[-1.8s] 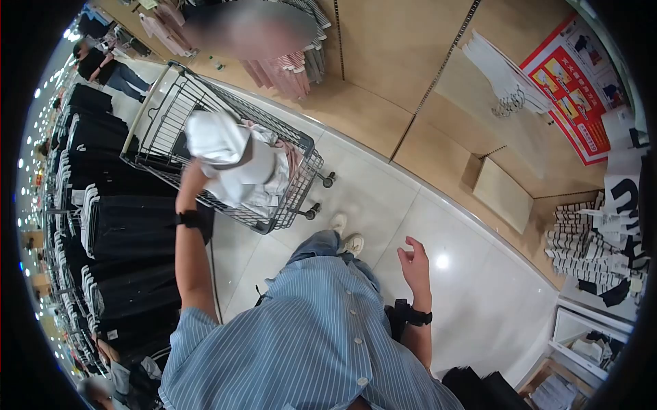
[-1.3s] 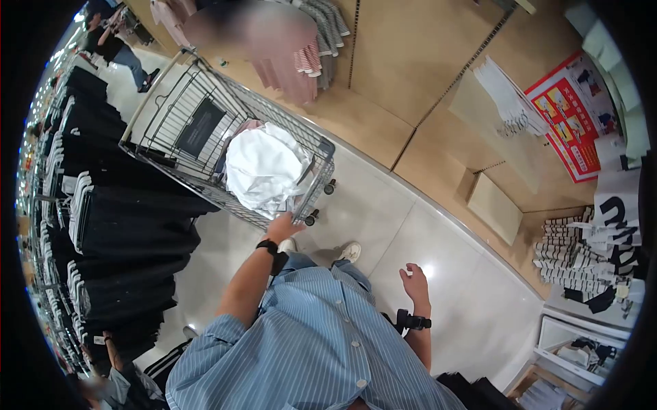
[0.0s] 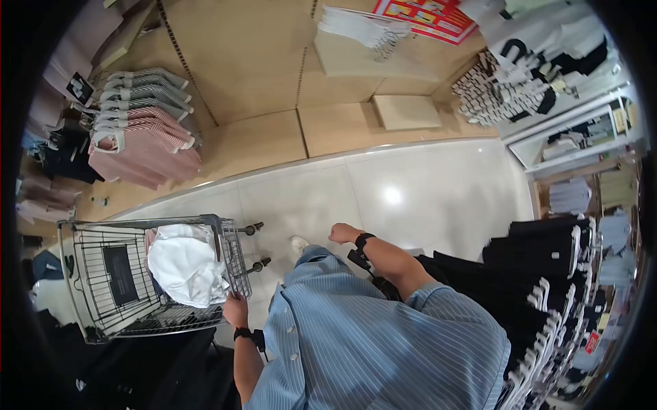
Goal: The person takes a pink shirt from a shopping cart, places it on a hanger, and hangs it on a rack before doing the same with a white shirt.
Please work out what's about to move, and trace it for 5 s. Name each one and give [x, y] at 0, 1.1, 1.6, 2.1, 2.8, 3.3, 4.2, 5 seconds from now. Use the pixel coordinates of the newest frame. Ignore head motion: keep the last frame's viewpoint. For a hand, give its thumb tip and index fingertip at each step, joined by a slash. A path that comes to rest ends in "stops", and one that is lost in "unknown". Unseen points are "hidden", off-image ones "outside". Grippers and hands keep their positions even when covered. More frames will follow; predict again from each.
metal shopping cart: [152, 277] [131, 257] stops
white shirt: [187, 264] [187, 264] [178, 260] [151, 264] [154, 259] stops
pink polo shirt with navy collar: hidden hidden hidden [185, 233] [185, 233] [181, 239] [82, 358] [290, 253]
left hand: [238, 292]/[233, 295] [179, 262]/[196, 274] [176, 256]/[179, 254] [141, 282]/[144, 276] [206, 248]/[204, 247] [177, 256]/[173, 252] [78, 360]/[68, 332] [278, 273]/[281, 268]
right hand: [330, 237]/[338, 242] [335, 223]/[338, 226] [352, 233]/[354, 234] [341, 238]/[344, 241] [365, 280]/[366, 282] [360, 281]/[362, 282] [343, 236]/[344, 234] [388, 268]/[354, 243]

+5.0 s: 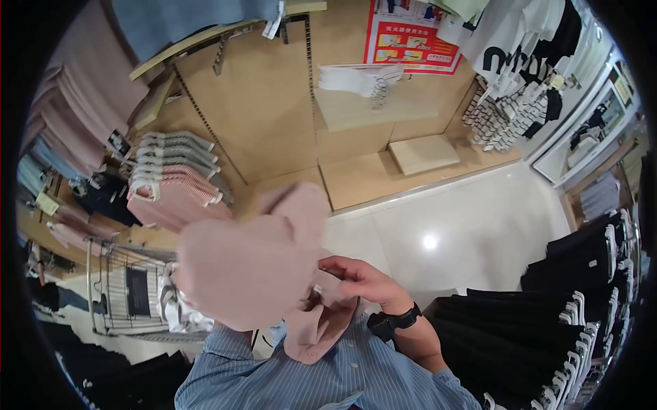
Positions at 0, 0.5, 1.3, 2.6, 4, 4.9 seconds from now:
pink polo shirt with navy collar: [262, 266] [328, 180] [315, 152] [310, 143] [297, 141] [283, 140]
white hanger: hidden hidden hidden [383, 69] [330, 136] [333, 149]
left hand: [238, 270]/[244, 270] [258, 186]/[258, 186] [292, 155]/[293, 144] [283, 134]/[280, 129] [293, 130]/[279, 120] [295, 105]/[277, 109]
right hand: [340, 281]/[319, 263] [369, 150]/[375, 139] [334, 126]/[331, 120] [390, 60]/[379, 50] [309, 125]/[305, 114] [304, 136]/[298, 130]

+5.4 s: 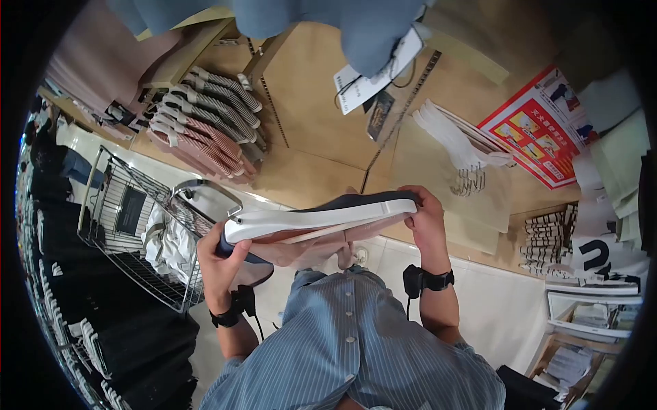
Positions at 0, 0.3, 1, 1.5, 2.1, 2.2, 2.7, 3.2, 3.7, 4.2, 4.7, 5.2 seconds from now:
pink polo shirt with navy collar: [313, 246] [331, 233] [360, 252] [335, 236] [256, 173] [263, 172] [272, 140] [284, 148] [277, 155] [287, 163] [279, 165] [277, 162]
white hanger: [293, 218] [306, 214] [343, 236] [324, 210] [269, 113] [273, 116] [285, 111] [284, 117] stops
left hand: [250, 242]/[236, 225] [257, 238]/[240, 217] [330, 249]/[307, 222] [288, 218]/[279, 201] [234, 126]/[228, 109] [238, 125]/[233, 108] [252, 125]/[244, 105] [260, 167]/[247, 155] [271, 165]/[263, 157] [276, 174]/[279, 176] stops
right hand: [404, 207]/[402, 190] [420, 209]/[425, 189] [408, 243]/[402, 225] [390, 225]/[385, 214] [319, 150]/[320, 136] [316, 149]/[317, 136] [327, 141]/[336, 121] [288, 175]/[306, 170] [284, 171]/[293, 175] [287, 174]/[289, 177] [287, 176]/[288, 176] [286, 178]/[284, 178]

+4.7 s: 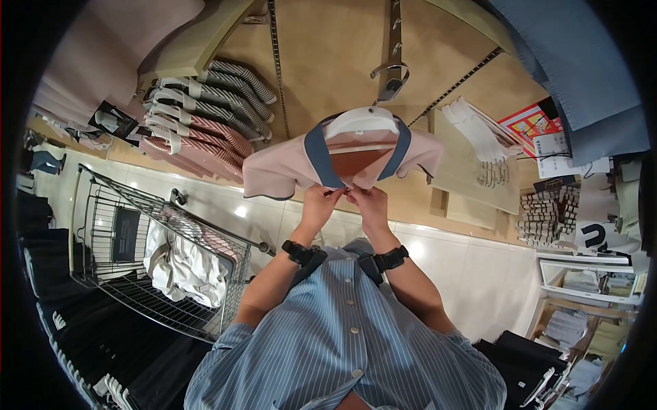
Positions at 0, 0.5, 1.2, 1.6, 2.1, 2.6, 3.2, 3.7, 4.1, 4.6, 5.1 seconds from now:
pink polo shirt with navy collar: [339, 172] [337, 169] [342, 166] [342, 170] [335, 175] [328, 176] [332, 177] [328, 176] [330, 178] [330, 178] [325, 174]
left hand: [342, 189]/[342, 187] [344, 187]/[340, 185] [337, 186]/[331, 189] [329, 190]/[327, 186] [327, 195]/[327, 202] [334, 197]/[336, 203] [335, 204]/[335, 207] [332, 204]/[331, 203] [330, 205]/[329, 206] [324, 210]/[322, 208] [334, 189]/[329, 188]
right hand: [352, 185]/[350, 184] [350, 187]/[347, 187] [365, 178]/[362, 182] [361, 194]/[362, 196] [353, 208]/[347, 196] [348, 214]/[343, 207] [348, 207]/[348, 200] [345, 203]/[346, 198] [343, 203]/[343, 198] [356, 204]/[351, 197] [350, 227]/[347, 222]

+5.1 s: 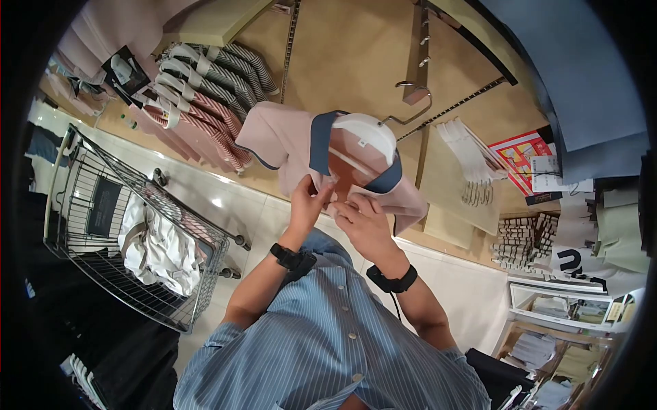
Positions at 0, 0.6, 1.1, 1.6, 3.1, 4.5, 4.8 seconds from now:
pink polo shirt with navy collar: [326, 169] [340, 179] [335, 181] [339, 182] [338, 176] [333, 177] [349, 180]
left hand: [331, 185]/[326, 184] [340, 207]/[339, 207] [345, 213]/[339, 215] [354, 213]/[352, 212] [350, 213]/[348, 210] [348, 209]/[345, 206] [361, 203]/[369, 183]
right hand: [346, 223]/[344, 218] [361, 211]/[363, 202] [362, 216]/[366, 206] [373, 219]/[379, 210] [378, 204]/[381, 194] [369, 202]/[370, 193] [378, 215]/[376, 208]

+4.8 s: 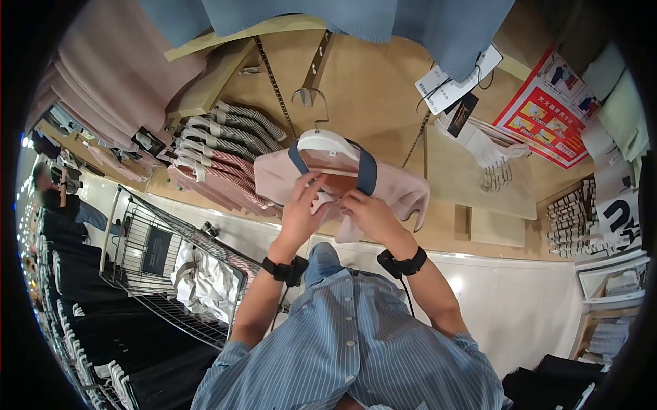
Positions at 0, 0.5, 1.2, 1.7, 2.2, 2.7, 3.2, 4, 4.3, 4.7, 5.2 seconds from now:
pink polo shirt with navy collar: [341, 193] [343, 192] [343, 194] [344, 192] [335, 186] [335, 177] [364, 127] [350, 119] stops
white hanger: [328, 143] [328, 143] [328, 143] [328, 143] [328, 143] [334, 123] [347, 55] [344, 56] [344, 56] [344, 56] hidden
left hand: [326, 202]/[325, 183] [333, 193]/[330, 187] [336, 198]/[339, 193] [335, 194]/[336, 189] [325, 196]/[325, 189] [273, 232]/[272, 224] [256, 262]/[255, 257] [267, 265]/[265, 261] [272, 252]/[270, 249] [294, 255]/[291, 252] [318, 292]/[313, 292]
right hand: [351, 212]/[345, 205] [363, 212]/[356, 199] [357, 204]/[353, 194] [353, 200]/[352, 188] [357, 170]/[367, 139] [357, 142]/[365, 133] [369, 74]/[373, 70] [389, 230]/[396, 220] [401, 340]/[406, 346] [459, 253]/[466, 251] [499, 187]/[507, 178]

